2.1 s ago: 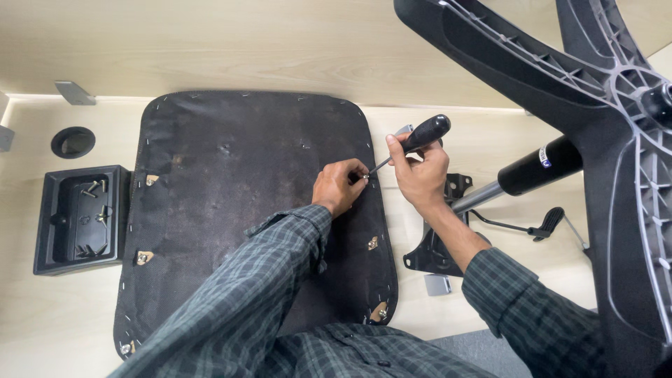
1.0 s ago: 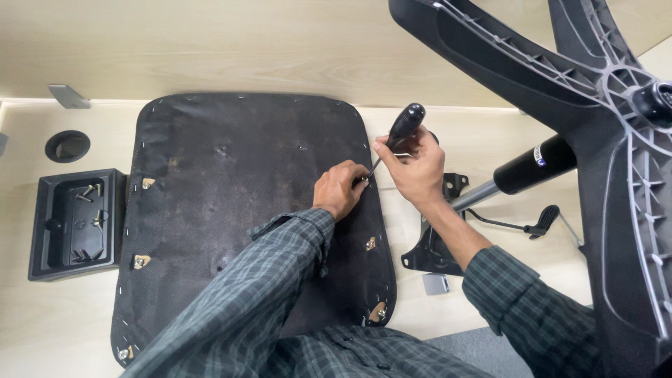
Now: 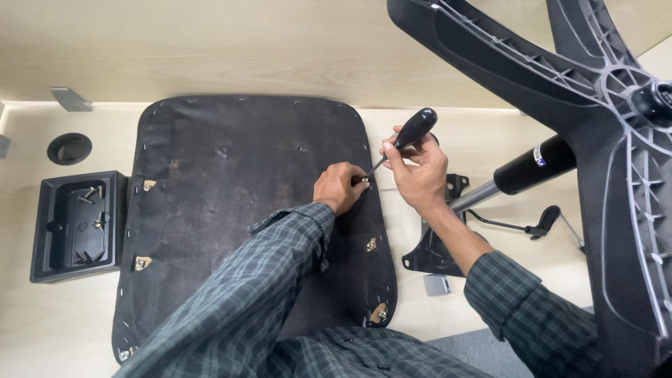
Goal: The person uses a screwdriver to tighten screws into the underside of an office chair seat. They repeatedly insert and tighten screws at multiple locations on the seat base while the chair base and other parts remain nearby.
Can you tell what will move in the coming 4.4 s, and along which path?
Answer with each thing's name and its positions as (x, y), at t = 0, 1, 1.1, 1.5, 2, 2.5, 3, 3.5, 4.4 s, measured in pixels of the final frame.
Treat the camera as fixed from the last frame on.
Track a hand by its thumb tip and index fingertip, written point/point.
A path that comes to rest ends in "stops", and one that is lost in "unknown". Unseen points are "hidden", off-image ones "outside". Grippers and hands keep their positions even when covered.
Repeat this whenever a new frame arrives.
black-handled screwdriver: (401, 141) (402, 143) (399, 142) (389, 140) (390, 138) (394, 141) (399, 145) (395, 138) (417, 135)
right hand: (388, 145)/(398, 128) (386, 149)/(394, 131) (381, 150)/(388, 134) (376, 152)/(384, 129) (380, 149)/(386, 122) (373, 146)/(386, 137) (374, 147)/(382, 138) (372, 144)/(379, 135) (399, 141)/(401, 141)

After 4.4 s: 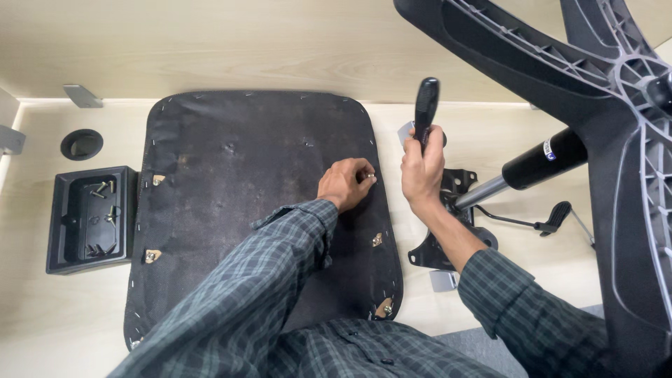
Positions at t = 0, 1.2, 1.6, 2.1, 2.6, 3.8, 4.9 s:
black-handled screwdriver: (422, 130) (392, 181) (390, 182) stops
right hand: (404, 137)/(407, 137) (375, 172)/(383, 182) (373, 176)/(380, 180) stops

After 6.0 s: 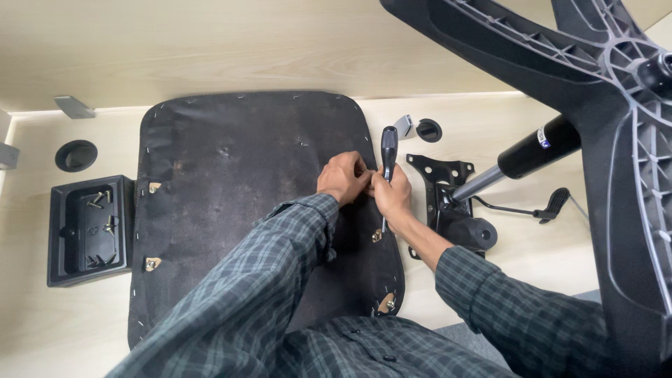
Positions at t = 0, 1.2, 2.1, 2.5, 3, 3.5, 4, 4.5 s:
black-handled screwdriver: (386, 176) (402, 168) (398, 127) (396, 130) (396, 129) (398, 129) (393, 126) (389, 166)
right hand: (377, 177)/(377, 175) (386, 168)/(389, 163) (388, 131)/(401, 123) (382, 134)/(396, 124) (381, 134)/(394, 124) (383, 133)/(393, 126) (380, 132)/(395, 120) (369, 157)/(372, 166)

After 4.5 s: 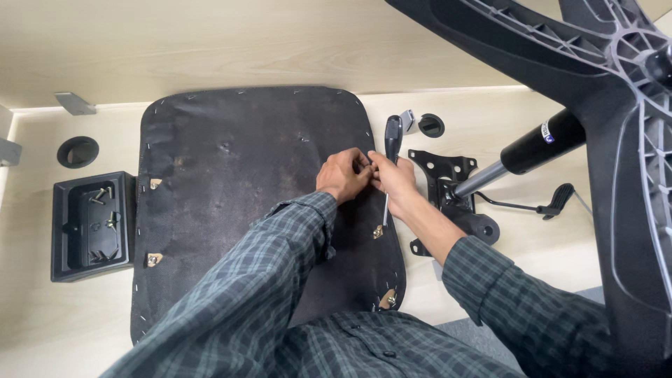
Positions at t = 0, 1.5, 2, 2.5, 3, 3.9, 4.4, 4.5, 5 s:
black-handled screwdriver: (391, 164) (391, 171) (392, 170) (391, 169) (391, 170) (415, 123) (410, 126) (404, 128) (390, 127)
right hand: (371, 154)/(374, 164) (372, 165)/(377, 169) (373, 164)/(377, 169) (373, 165)/(377, 168) (374, 166)/(377, 169) (404, 123)/(407, 126) (393, 127)/(397, 125) (388, 131)/(392, 128) (374, 136)/(381, 129)

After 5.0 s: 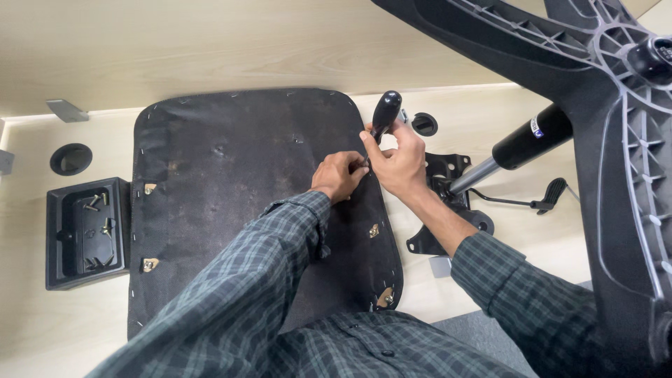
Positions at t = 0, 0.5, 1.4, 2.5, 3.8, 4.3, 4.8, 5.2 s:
black-handled screwdriver: (380, 125) (371, 120) (390, 119) (392, 117) (384, 166) stops
left hand: (367, 169)/(363, 166) (368, 168)/(363, 166) (366, 169)/(362, 162) (364, 169)/(363, 162) (358, 166)/(357, 165) (357, 166)/(357, 162) (356, 166)/(359, 165) (360, 165)/(353, 155)
right hand: (364, 135)/(371, 127) (361, 132)/(371, 123) (372, 128)/(380, 118) (378, 122)/(378, 119) (365, 165)/(371, 173) stops

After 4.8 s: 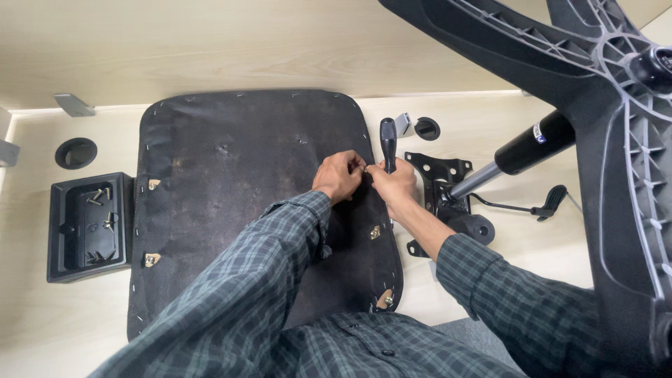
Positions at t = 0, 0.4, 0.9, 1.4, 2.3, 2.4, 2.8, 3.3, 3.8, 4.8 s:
black-handled screwdriver: (390, 168) (389, 169) (388, 170) (388, 170) (404, 131) (404, 131) (397, 130) (394, 125) (392, 127) (380, 132)
right hand: (369, 167)/(376, 172) (369, 168)/(375, 176) (369, 170)/(374, 175) (371, 170)/(373, 173) (388, 130)/(392, 130) (387, 132)/(391, 132) (377, 134)/(383, 132) (381, 130)/(387, 116) (377, 132)/(385, 124) (360, 136)/(380, 134)

